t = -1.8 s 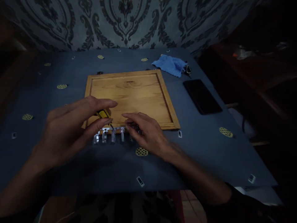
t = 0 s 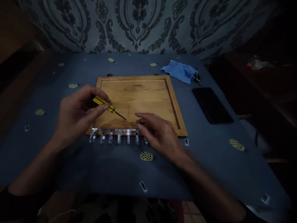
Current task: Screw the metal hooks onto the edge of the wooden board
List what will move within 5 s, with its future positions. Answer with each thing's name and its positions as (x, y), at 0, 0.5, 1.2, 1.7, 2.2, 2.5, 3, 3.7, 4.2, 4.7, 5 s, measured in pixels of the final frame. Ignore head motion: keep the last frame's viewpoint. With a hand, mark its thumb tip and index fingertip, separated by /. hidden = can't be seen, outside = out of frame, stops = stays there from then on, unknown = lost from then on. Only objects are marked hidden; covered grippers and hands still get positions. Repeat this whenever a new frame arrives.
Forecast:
yellow and black screwdriver: (108, 107) (90, 105) (57, 111) (70, 117) (77, 119) (82, 122) (86, 121) (85, 120) (84, 121) (85, 118) (83, 122)
left hand: (109, 104)/(108, 99) (94, 105)/(89, 100) (58, 108)/(58, 95) (75, 123)/(76, 107) (81, 123)/(86, 110) (83, 125)/(89, 115) (91, 127)/(92, 118) (93, 122)/(89, 117) (91, 123)/(91, 118) (95, 121)/(91, 115) (89, 126)/(92, 119)
right hand: (140, 125)/(134, 116) (129, 133)/(124, 124) (106, 143)/(98, 118) (107, 142)/(100, 121) (107, 143)/(100, 122) (106, 144)/(100, 123) (106, 143)/(100, 123) (103, 146)/(102, 129) (103, 144)/(105, 131) stops

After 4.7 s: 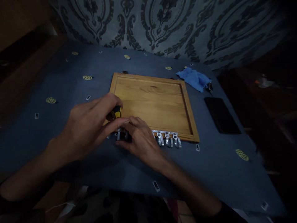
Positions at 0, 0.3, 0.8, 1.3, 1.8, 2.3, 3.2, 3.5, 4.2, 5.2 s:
yellow and black screwdriver: (117, 114) (115, 117) (116, 113) (116, 112) (117, 110) (119, 110) (122, 110) (121, 111) (116, 107) (121, 112)
left hand: (131, 118)/(121, 111) (124, 122)/(123, 115) (124, 117)/(121, 111) (124, 118)/(127, 113) (129, 115)/(125, 101) (129, 115)/(129, 103) (127, 114)/(140, 108) (127, 116)/(137, 107) (125, 110)/(130, 101) (129, 115)/(133, 104)

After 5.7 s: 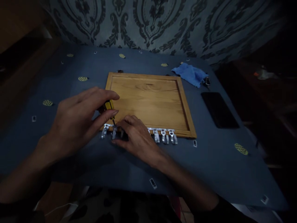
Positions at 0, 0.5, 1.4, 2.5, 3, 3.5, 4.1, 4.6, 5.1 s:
yellow and black screwdriver: (110, 108) (115, 108) (124, 107) (136, 100) (136, 100) (136, 100) (137, 98) (146, 88) (159, 87)
right hand: (112, 140)/(115, 126) (121, 132)/(120, 114) (145, 117)/(135, 112) (244, 137)/(231, 127) (232, 122)/(223, 114) (172, 108)/(163, 105) (172, 111)/(165, 109) (170, 112)/(165, 110) (169, 113)/(165, 110)

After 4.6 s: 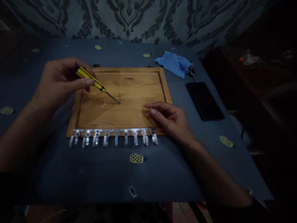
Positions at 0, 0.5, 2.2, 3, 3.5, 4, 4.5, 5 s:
yellow and black screwdriver: (97, 84) hidden (155, 126) hidden hidden (218, 140) hidden hidden
left hand: (100, 83)/(93, 74) (87, 67)/(93, 73) (129, 128)/(137, 114) (165, 131)/(163, 123) (164, 129)/(164, 120) (166, 132)/(174, 124) (182, 122)/(172, 114) unknown
right hand: (147, 110)/(143, 107) (146, 110)/(143, 107) (147, 111)/(141, 110) (159, 102)/(146, 105) (156, 103)/(145, 107) (155, 105)/(148, 115) (162, 102)/(157, 117) (167, 99)/(160, 116)

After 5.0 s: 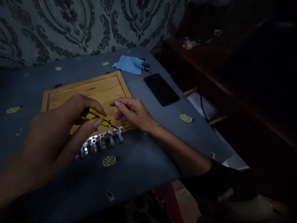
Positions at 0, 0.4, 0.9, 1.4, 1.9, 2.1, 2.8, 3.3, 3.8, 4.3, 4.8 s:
yellow and black screwdriver: (103, 119) (103, 119) (105, 117) (108, 116) (108, 115) (110, 115) (106, 115) (99, 115) (83, 117) (99, 118) (104, 119)
right hand: (110, 101)/(116, 116) (110, 100)/(117, 115) (106, 108)/(116, 123) (109, 112)/(115, 123) (108, 111)/(113, 122) (107, 110)/(115, 122) (107, 111)/(114, 121) (108, 105)/(108, 116) (110, 105)/(108, 113) (109, 106)/(113, 119) (107, 106)/(115, 118)

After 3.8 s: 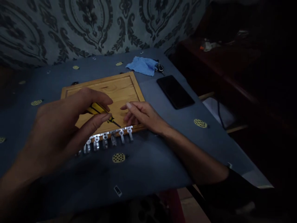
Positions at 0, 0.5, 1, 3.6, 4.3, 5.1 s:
yellow and black screwdriver: (102, 113) (116, 116) (120, 117) outside outside (7, 143)
left hand: (108, 115)/(110, 106) (122, 119)/(126, 117) (127, 120)/(131, 120) outside (3, 140)/outside (16, 143)/(20, 131)
right hand: (123, 104)/(119, 111) (122, 105)/(125, 117) (121, 105)/(127, 117) unknown

